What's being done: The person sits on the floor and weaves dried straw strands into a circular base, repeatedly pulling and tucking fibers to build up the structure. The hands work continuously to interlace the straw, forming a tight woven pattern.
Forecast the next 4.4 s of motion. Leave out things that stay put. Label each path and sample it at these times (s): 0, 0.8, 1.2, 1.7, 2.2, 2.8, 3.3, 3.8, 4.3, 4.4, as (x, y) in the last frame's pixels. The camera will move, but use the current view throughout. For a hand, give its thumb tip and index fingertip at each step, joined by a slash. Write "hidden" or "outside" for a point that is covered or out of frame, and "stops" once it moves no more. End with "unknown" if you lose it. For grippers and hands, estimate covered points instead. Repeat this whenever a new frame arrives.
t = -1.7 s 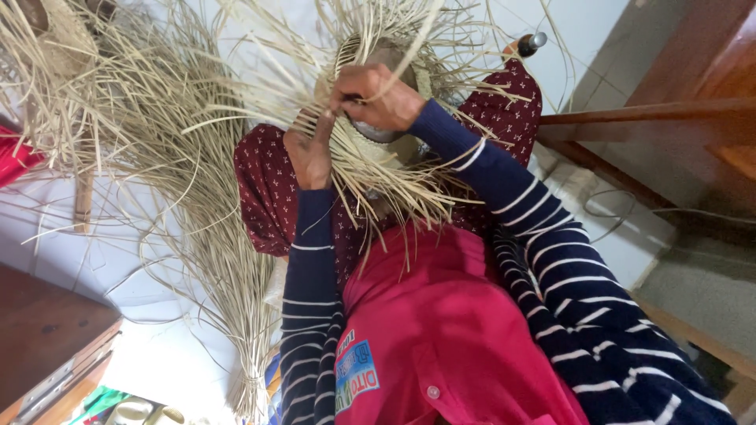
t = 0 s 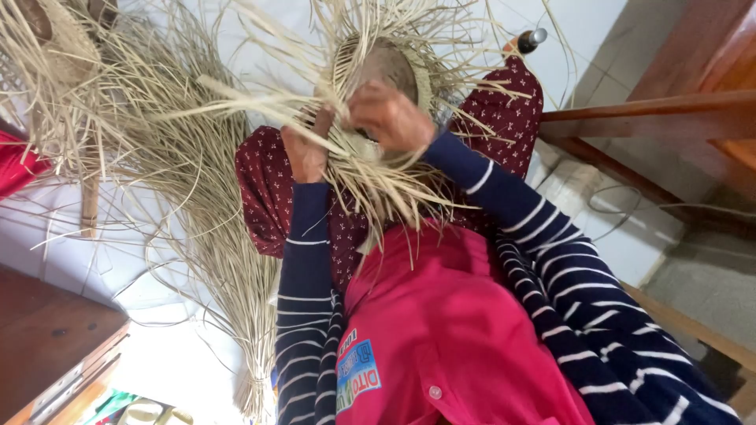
woven straw piece on round wooden mold: (376, 118) (375, 114) (373, 113) (373, 114) (371, 110) (375, 100) (369, 102) (363, 116) (339, 131) (337, 131)
left hand: (334, 109)/(321, 104) (330, 104)/(314, 138) (330, 106)/(307, 138) (332, 107)/(315, 128) (329, 108)/(319, 106) (292, 125)/(291, 138) (308, 117)/(295, 109) (318, 158)/(311, 154) (304, 150)/(302, 161) (305, 148)/(304, 158)
right hand: (353, 116)/(339, 120) (345, 92)/(341, 85) (352, 85)/(344, 78) (270, 47)/(281, 50) (331, 98)/(329, 101) (292, 178)/(295, 180) (309, 214)/(312, 214) (312, 214)/(300, 225) (304, 110)/(290, 118) (300, 105)/(289, 106)

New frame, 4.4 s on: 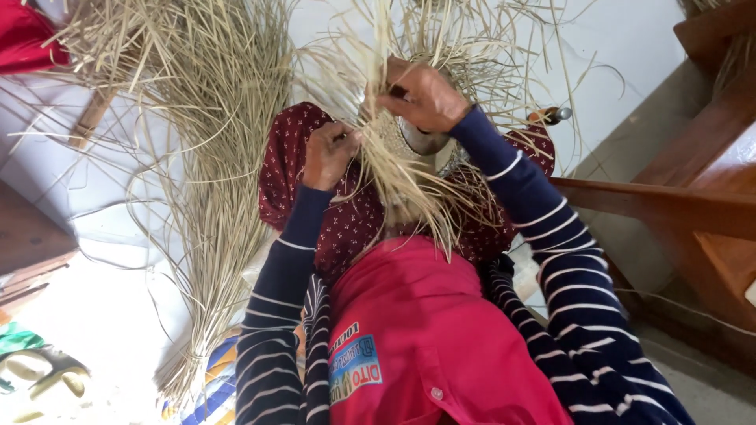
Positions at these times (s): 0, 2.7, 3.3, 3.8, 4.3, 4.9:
woven straw piece on round wooden mold: (402, 130) (415, 134) stops
left hand: (359, 136)/(355, 145) (372, 122)/(374, 130) (370, 124)/(363, 140) (381, 123)/(384, 120) (381, 123)/(367, 111) (377, 123)/(372, 122)
right hand: (385, 95)/(376, 92) (371, 121)/(370, 122) (373, 115)/(373, 120) (368, 117)/(379, 116) (375, 98)/(384, 98) (367, 108)/(377, 104)

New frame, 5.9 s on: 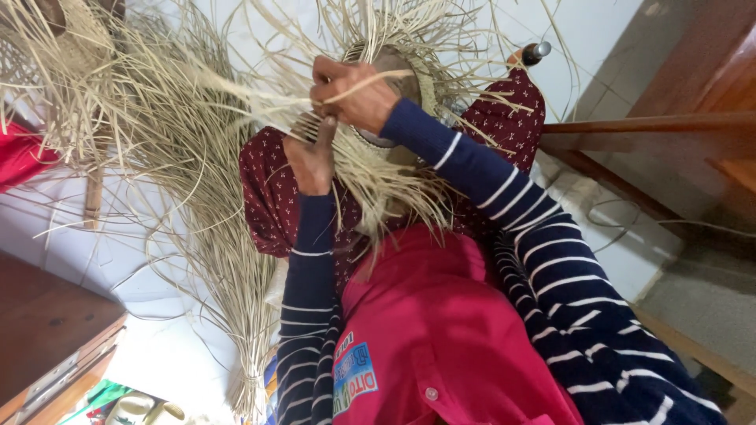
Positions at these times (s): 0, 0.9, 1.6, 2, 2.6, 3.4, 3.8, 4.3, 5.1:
left hand: (320, 116)/(319, 106) (336, 111)/(326, 99) (331, 109)/(306, 101) (332, 112)/(322, 129) (330, 115)/(321, 138) (331, 109)/(325, 132) (335, 106)/(298, 121) (337, 101)/(318, 128) (336, 100)/(325, 112)
right hand: (341, 91)/(330, 97) (315, 86)/(316, 73) (325, 96)/(332, 93) (340, 99)/(342, 100) (334, 111)/(336, 105) (331, 98)/(328, 98) (343, 78)/(344, 89) (348, 90)/(345, 85) (280, 33)/(274, 31)

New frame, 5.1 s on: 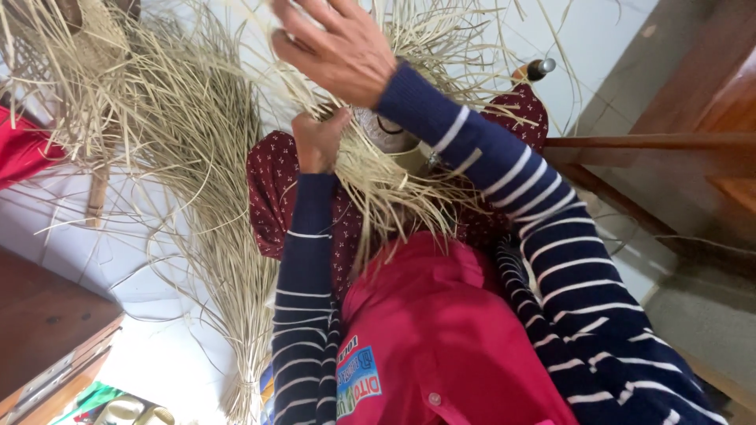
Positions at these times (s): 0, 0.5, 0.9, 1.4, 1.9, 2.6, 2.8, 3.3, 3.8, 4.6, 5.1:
woven straw piece on round wooden mold: (383, 130) (388, 123) (396, 117) (394, 118) (385, 112) (371, 116) stops
left hand: (347, 109)/(335, 120) (343, 115)/(332, 127) (347, 110)/(336, 115) (334, 104)/(302, 111) (325, 149)/(323, 148) (316, 142)/(316, 142) (315, 143)/(316, 142) (309, 142)/(311, 132) (315, 133)/(290, 151) (315, 131)/(322, 138) (321, 123)/(320, 120)
right hand: (297, 43)/(291, 42) (347, 111)/(347, 105) (299, 182)/(296, 179) (321, 205)/(323, 208) (324, 182)/(329, 174) (321, 144)/(311, 120) (315, 139)/(317, 118) (300, 135)/(316, 120) (304, 124)/(303, 98) (304, 117)/(317, 106) (314, 123)/(309, 94)

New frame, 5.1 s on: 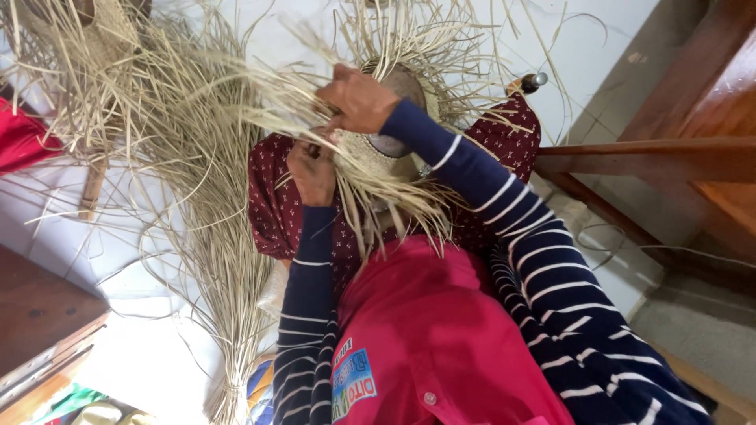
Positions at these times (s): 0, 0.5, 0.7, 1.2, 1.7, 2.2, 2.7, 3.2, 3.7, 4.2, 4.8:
left hand: (331, 133)/(329, 130) (328, 135)/(332, 139) (322, 137)/(320, 131) (281, 146)/(249, 145) (327, 130)/(326, 138) (333, 132)/(329, 126) (329, 136)/(332, 136) (334, 132)/(333, 127) (335, 130)/(325, 127) (308, 136)/(314, 125) (342, 132)/(339, 136)
right hand: (324, 132)/(320, 104) (327, 134)/(335, 133) (341, 134)/(337, 122) (341, 136)/(338, 138) (323, 127)/(333, 114) (329, 107)/(324, 105) (329, 138)/(328, 128) (319, 121)/(319, 95) (330, 104)/(328, 94) (330, 121)/(328, 115) (343, 134)/(331, 126)

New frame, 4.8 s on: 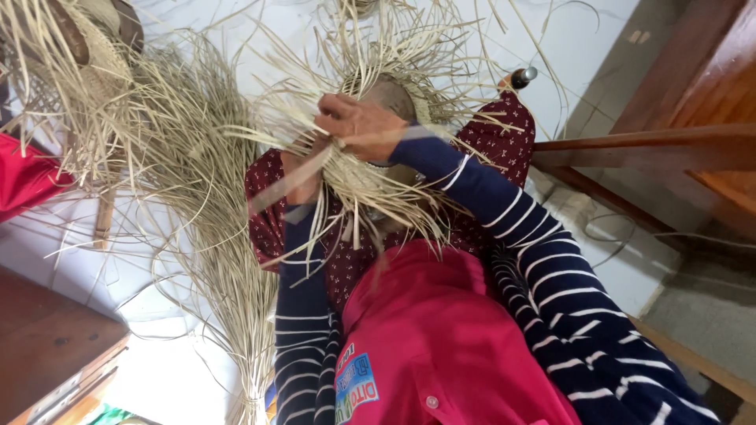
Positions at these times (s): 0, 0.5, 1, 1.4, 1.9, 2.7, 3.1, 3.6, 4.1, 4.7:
left hand: (332, 135)/(330, 139) (306, 148)/(312, 133) (305, 143)/(332, 132) (329, 134)/(319, 157) (328, 124)/(327, 147) (333, 127)/(299, 144) (307, 143)/(318, 132) (330, 127)/(326, 142) (331, 126)/(320, 135) (237, 114)/(240, 118)
right hand: (335, 136)/(321, 129) (323, 126)/(319, 112) (325, 126)/(326, 124) (323, 123)/(328, 121) (344, 138)/(339, 142) (354, 130)/(326, 122) (326, 110)/(324, 116) (329, 126)/(326, 122) (347, 124)/(351, 133) (361, 201)/(366, 222)

